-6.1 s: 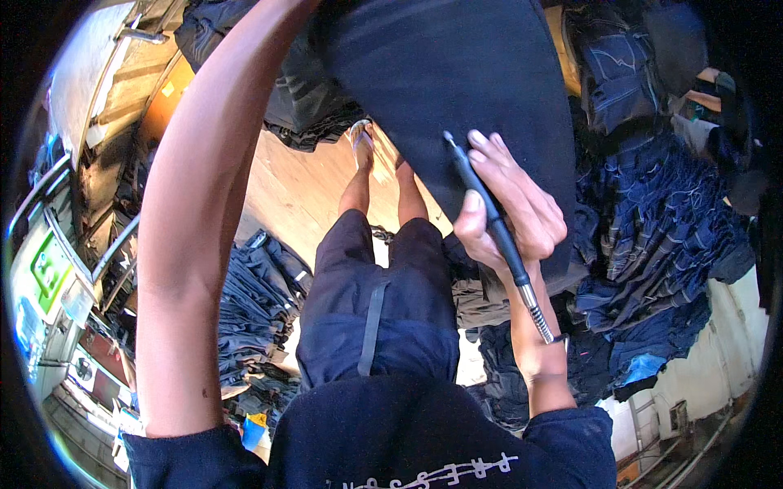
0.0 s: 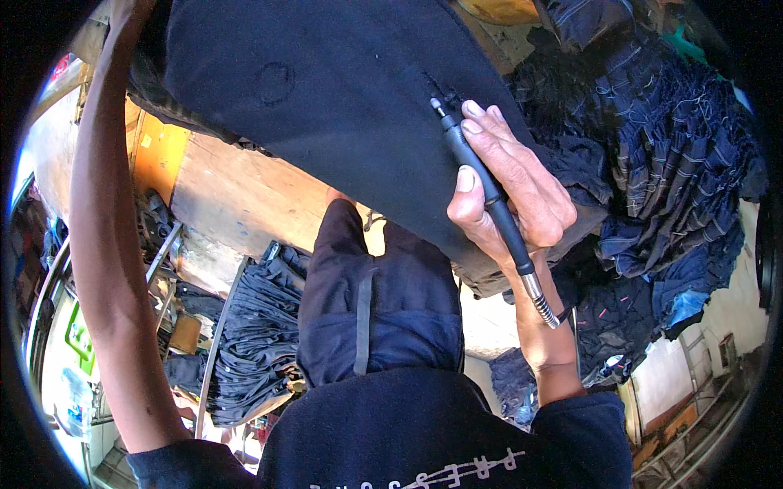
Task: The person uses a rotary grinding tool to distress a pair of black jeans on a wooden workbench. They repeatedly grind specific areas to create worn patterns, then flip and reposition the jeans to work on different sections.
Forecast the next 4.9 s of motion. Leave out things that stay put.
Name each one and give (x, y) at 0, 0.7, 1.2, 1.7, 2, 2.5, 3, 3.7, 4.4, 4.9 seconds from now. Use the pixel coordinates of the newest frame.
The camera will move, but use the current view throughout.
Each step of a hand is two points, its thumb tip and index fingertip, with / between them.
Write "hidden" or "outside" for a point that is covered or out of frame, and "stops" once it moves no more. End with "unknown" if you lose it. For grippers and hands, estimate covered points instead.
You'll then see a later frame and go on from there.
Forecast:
black rotary grinding tool: (493, 203) (503, 221) (581, 297) (544, 267) (582, 337) (570, 266) (518, 216) (347, 129) (310, 137) (291, 141)
black jeans: hidden hidden (354, 65) (339, 72) (531, 202) (404, 116) (387, 98) (315, 79) (271, 45) (268, 44)
right hand: (470, 162)/(472, 119) (481, 182)/(486, 139) (601, 261)/(590, 232) (540, 223)/(561, 230) (609, 302)/(611, 310) (553, 239)/(581, 240) (462, 178)/(525, 168) (289, 114)/(314, 75) (269, 102)/(255, 70) (257, 108)/(240, 79)

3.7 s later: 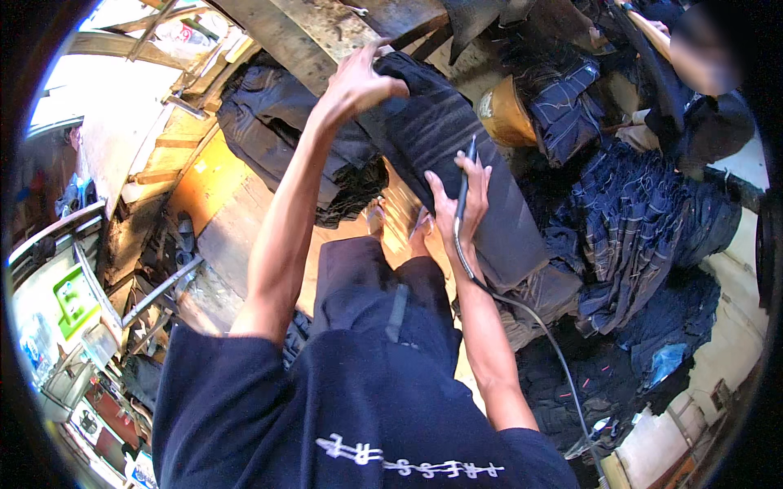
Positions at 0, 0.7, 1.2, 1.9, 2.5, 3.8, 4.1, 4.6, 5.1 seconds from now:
black rotary grinding tool: (464, 191) (461, 186) (456, 185) (461, 194) (453, 179) (468, 186) stops
black jeans: (455, 165) (433, 141) (433, 139) (440, 150) (430, 145) hidden (438, 159) stops
left hand: (417, 87)/(390, 45) (409, 68)/(387, 64) stops
right hand: (434, 177)/(457, 163) (441, 167)/(441, 151) (436, 167)/(433, 151) (449, 181)/(444, 162) (436, 164)/(432, 147) (453, 174)/(452, 155) (456, 182)/(456, 162) (458, 179)/(457, 160) (451, 177)/(449, 158)

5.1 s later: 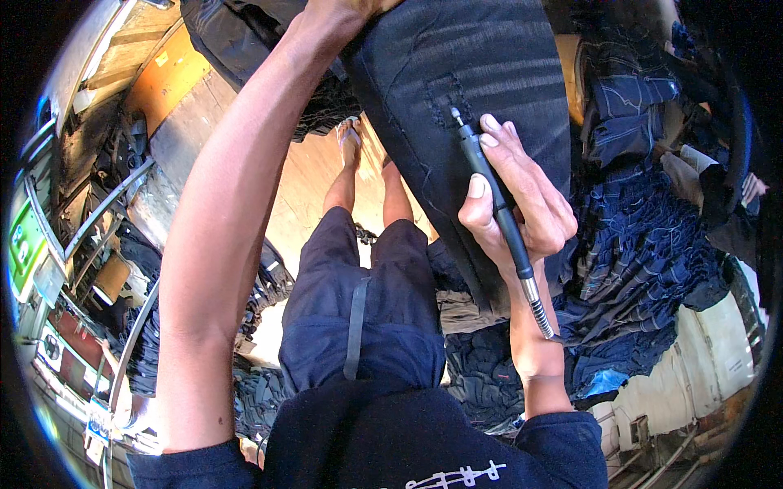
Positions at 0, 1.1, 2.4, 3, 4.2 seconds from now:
black rotary grinding tool: (502, 213) (513, 201) (513, 232) (565, 262) (547, 243)
black jeans: (465, 110) (460, 113) (464, 130) (468, 137) (432, 126)
right hand: (480, 170)/(490, 133) (495, 153)/(502, 113) (495, 195)/(505, 163) (550, 236)/(567, 200) (539, 202)/(550, 170)

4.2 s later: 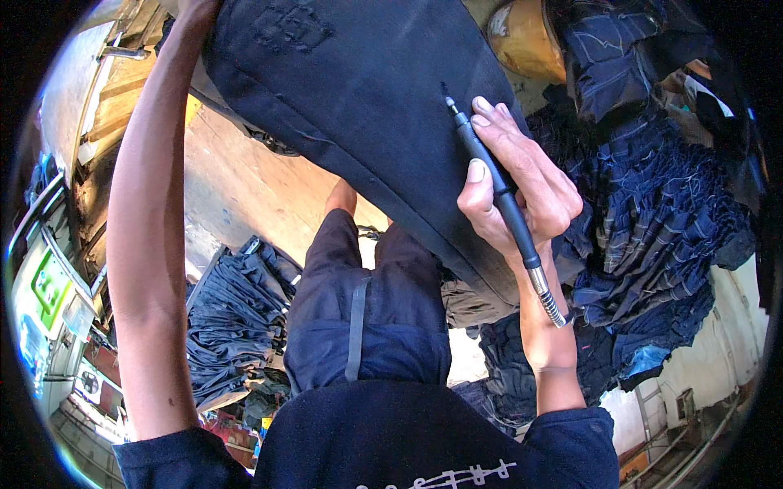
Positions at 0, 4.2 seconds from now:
black rotary grinding tool: (503, 203) (518, 287)
right hand: (483, 156)/(482, 115) (514, 271)/(514, 243)

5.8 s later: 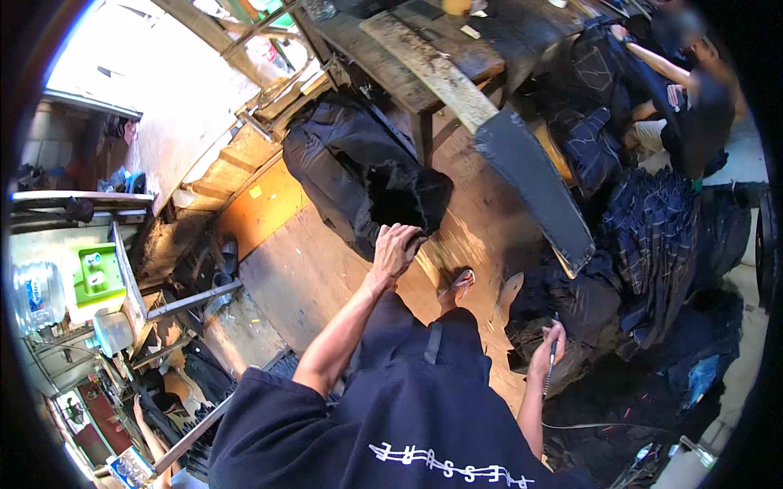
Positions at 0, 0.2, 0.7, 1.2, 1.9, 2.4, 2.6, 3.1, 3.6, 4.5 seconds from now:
black rotary grinding tool: (553, 350) (554, 364) (516, 369) (560, 344) (569, 289) (579, 296) (618, 293) (577, 153) (564, 179) (549, 151)
black jeans: (373, 183) (369, 183) (353, 165) stops
black jeans: (573, 312) (573, 312) (573, 312) (573, 312) (563, 309) (572, 310) (575, 299) (507, 175) (517, 186) (512, 173)
left hand: (424, 234)/(421, 224) (368, 186)/(363, 181) (293, 120)/(281, 116) (409, 256)/(409, 246) (545, 328)/(517, 314) (554, 325)/(545, 314) (570, 303)/(560, 295) (473, 113)/(452, 87) (508, 150)/(471, 116) (495, 109)/(487, 73)
right hand: (560, 324)/(554, 318) (561, 336)/(558, 332) (526, 338)/(522, 335) (565, 320)/(571, 326) (557, 287)/(573, 273) (573, 287)/(577, 272) (608, 279)/(617, 268) (553, 136)/(573, 130) (545, 163)/(566, 160) (526, 125)/(549, 118)

